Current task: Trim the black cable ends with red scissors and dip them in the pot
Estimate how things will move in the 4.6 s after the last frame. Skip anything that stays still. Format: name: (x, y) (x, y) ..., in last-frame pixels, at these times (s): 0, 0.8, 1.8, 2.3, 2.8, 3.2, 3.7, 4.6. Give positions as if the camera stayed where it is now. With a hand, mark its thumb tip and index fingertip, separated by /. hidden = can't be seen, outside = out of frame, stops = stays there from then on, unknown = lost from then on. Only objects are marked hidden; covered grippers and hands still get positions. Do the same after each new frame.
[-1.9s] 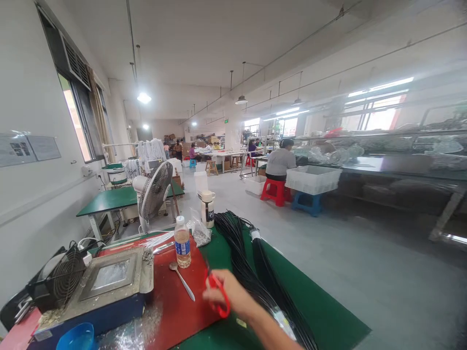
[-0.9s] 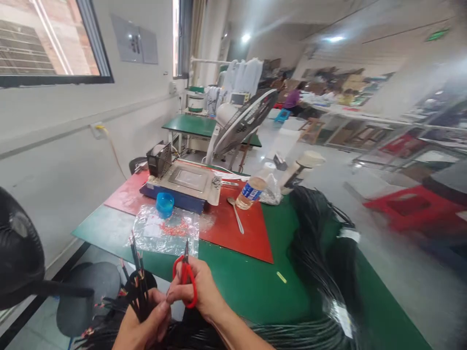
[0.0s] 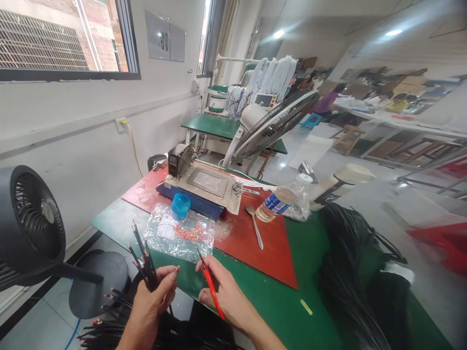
red-handled scissors: (209, 280) (205, 282) (201, 260) (199, 270) (199, 275) (198, 275) (198, 275) (200, 285)
bunch of black cables: (149, 272) (164, 259) (163, 264) (165, 270) stops
left hand: (176, 270)/(179, 270) (186, 254)/(185, 258) (188, 268)/(188, 265) (189, 274)/(193, 278) (186, 273)/(189, 284) (185, 274)/(188, 287) (185, 272)/(190, 279) (187, 279)/(189, 289)
right hand: (193, 291)/(200, 278) (193, 279)/(213, 284) (189, 257)/(194, 266) (190, 261)/(193, 277) (189, 260)/(188, 278) (187, 263)/(188, 281) (188, 262)/(188, 281) (186, 269)/(191, 287)

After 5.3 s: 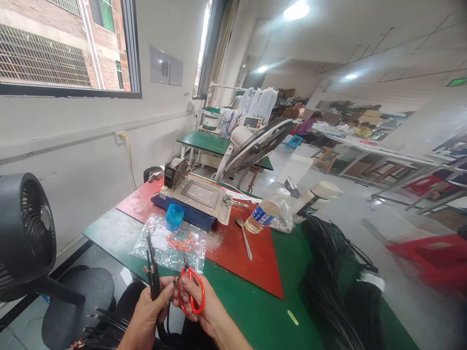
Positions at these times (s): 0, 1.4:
red-handled scissors: (190, 287) (237, 255)
bunch of black cables: (154, 280) (137, 287)
left hand: (175, 282)/(178, 290) (154, 275)/(162, 279)
right hand: (181, 276)/(180, 294) (218, 245)/(218, 246)

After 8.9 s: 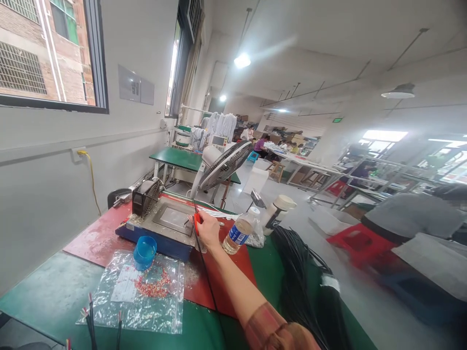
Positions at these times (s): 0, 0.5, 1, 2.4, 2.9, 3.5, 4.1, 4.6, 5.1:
red-handled scissors: (198, 221) (201, 226) outside outside outside outside outside outside outside
single black cable: (208, 277) (204, 287) outside stops
right hand: (191, 214)/(197, 224) (193, 219)/(193, 224) outside outside outside outside unknown

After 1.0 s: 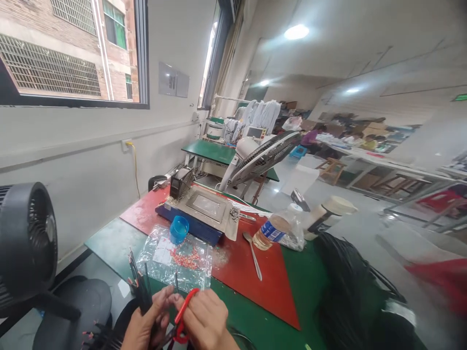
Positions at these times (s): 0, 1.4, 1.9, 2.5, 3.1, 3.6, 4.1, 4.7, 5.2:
red-handled scissors: (182, 311) (194, 332) (189, 334) (183, 336) (186, 341) (189, 346) outside outside (200, 344)
bunch of black cables: (142, 293) (144, 304) (147, 312) (147, 314) (147, 317) (147, 316) (147, 317) (145, 318) (143, 316)
single black cable: (171, 306) (178, 312) (180, 324) (179, 323) (182, 324) (185, 323) (186, 326) (185, 329) (182, 321)
left hand: (169, 289)/(173, 291) (172, 305)/(172, 300) (173, 311)/(170, 307) (174, 311)/(168, 308) (173, 315)/(166, 311) (173, 317)/(167, 314) (173, 316)/(166, 316) (172, 318)/(166, 321) (171, 319)/(165, 315)
right hand: (182, 311)/(176, 301) (188, 315)/(176, 347) (186, 316)/outside (185, 324)/outside unknown

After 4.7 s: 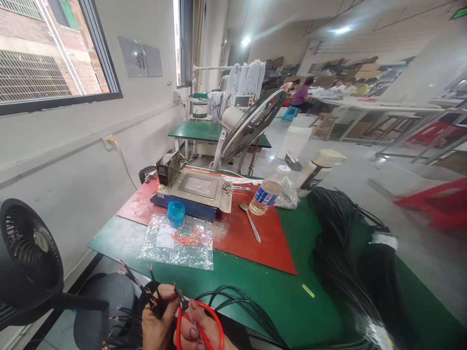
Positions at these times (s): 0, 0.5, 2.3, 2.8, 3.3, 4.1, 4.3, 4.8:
red-handled scissors: (194, 318) (202, 310) (391, 260) (263, 279) (200, 280) (203, 286) (205, 311) (207, 318)
single black cable: (178, 303) (176, 299) (283, 241) (289, 254) stops
right hand: (196, 299)/(194, 337) (189, 297)/(193, 323) (371, 239)/(368, 247) (247, 266)/(246, 269) (182, 284)/(185, 285) (189, 285)/(192, 287) (190, 315)/(197, 306) (195, 320)/(212, 318)

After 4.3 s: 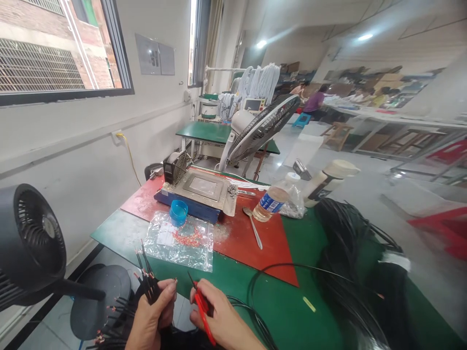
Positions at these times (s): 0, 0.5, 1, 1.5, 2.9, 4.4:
red-handled scissors: (202, 311) (203, 319) (206, 311) (211, 287) (201, 278) (201, 281)
bunch of black cables: (150, 287) (158, 288) (162, 283) (168, 268) (168, 276) (165, 280)
left hand: (175, 280)/(175, 290) (183, 282)/(181, 286) (186, 279)/(183, 283) (187, 270)/(186, 267) (184, 278)/(187, 292) (183, 280)/(185, 280)
right hand: (187, 313)/(194, 305) (192, 318)/(209, 318) (193, 305)/(214, 311) (197, 284)/(216, 292) (191, 266)/(193, 285) (191, 268)/(194, 286)

